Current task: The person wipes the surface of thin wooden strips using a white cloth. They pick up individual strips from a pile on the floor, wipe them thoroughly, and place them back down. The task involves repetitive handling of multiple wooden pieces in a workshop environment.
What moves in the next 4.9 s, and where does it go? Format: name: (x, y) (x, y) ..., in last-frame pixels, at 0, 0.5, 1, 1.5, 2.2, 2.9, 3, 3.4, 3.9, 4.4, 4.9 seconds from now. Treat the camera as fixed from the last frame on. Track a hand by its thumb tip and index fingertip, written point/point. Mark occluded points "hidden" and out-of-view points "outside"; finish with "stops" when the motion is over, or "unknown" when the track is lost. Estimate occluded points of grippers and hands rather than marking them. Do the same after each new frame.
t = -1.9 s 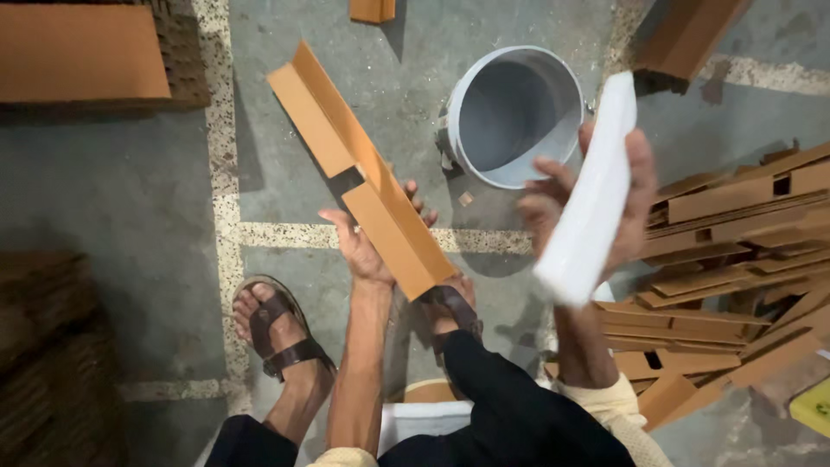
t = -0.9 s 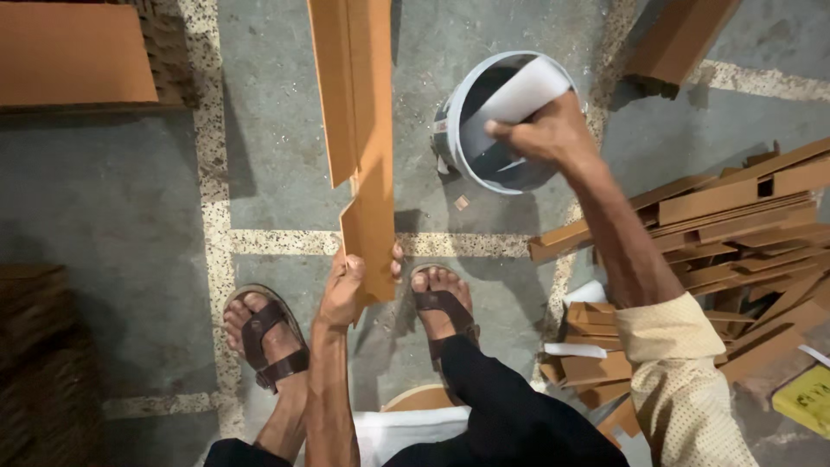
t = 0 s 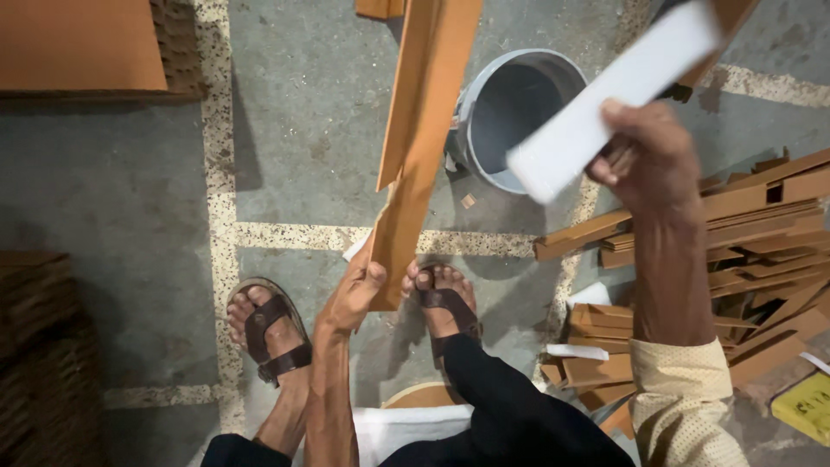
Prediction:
notched brown cardboard strip: (415, 136) (453, 144) (441, 139) (443, 163) (443, 162) (447, 200) (469, 164) (456, 169) (444, 155) (440, 155) (426, 163)
white foam wiping strip: (612, 101) (529, 153) (676, 37) (605, 70) (618, 67) (533, 172) (481, 224) (675, 75) (666, 108) (616, 117) (567, 142)
left hand: (376, 269)/(399, 213) (406, 280)/(420, 220) (393, 281)/(413, 222) (366, 291)/(424, 267) (376, 290)/(422, 240) (382, 287)/(421, 232) (394, 290)/(430, 235) (378, 294)/(431, 244) (378, 287)/(417, 226) (384, 288)/(412, 225) (382, 283)/(404, 220)
right hand: (611, 113)/(590, 135) (514, 85)/(522, 67) (579, 24)/(589, 23) (514, 84)/(520, 56) (526, 61)/(525, 69) (453, 166)/(463, 156) (441, 217)/(451, 192) (583, 45)/(585, 49) (562, 92)/(583, 79) (528, 117)/(538, 97) (496, 148)/(508, 113)

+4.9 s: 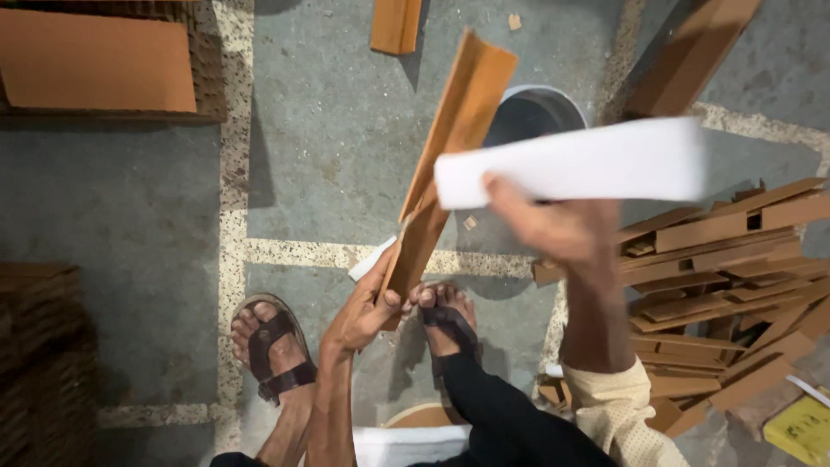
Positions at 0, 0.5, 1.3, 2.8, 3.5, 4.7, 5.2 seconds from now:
notched brown cardboard strip: (434, 182) (420, 190) (407, 169) (377, 163) (365, 161) (371, 161) (364, 179)
white foam wiping strip: (571, 165) (506, 156) (457, 222) (438, 27) (472, 87) (481, 86) (393, 82)
left hand: (393, 295)/(409, 236) (369, 288)/(413, 250) (368, 274)/(409, 258) (362, 272)/(373, 232) (348, 270)/(363, 229) (353, 272)/(369, 229) (358, 259)/(363, 227)
right hand: (506, 168)/(517, 138) (453, 165)/(453, 144) (414, 199)/(405, 190) (418, 33)/(425, 28) (428, 126)/(425, 115) (433, 133)/(427, 115) (374, 115)/(373, 96)

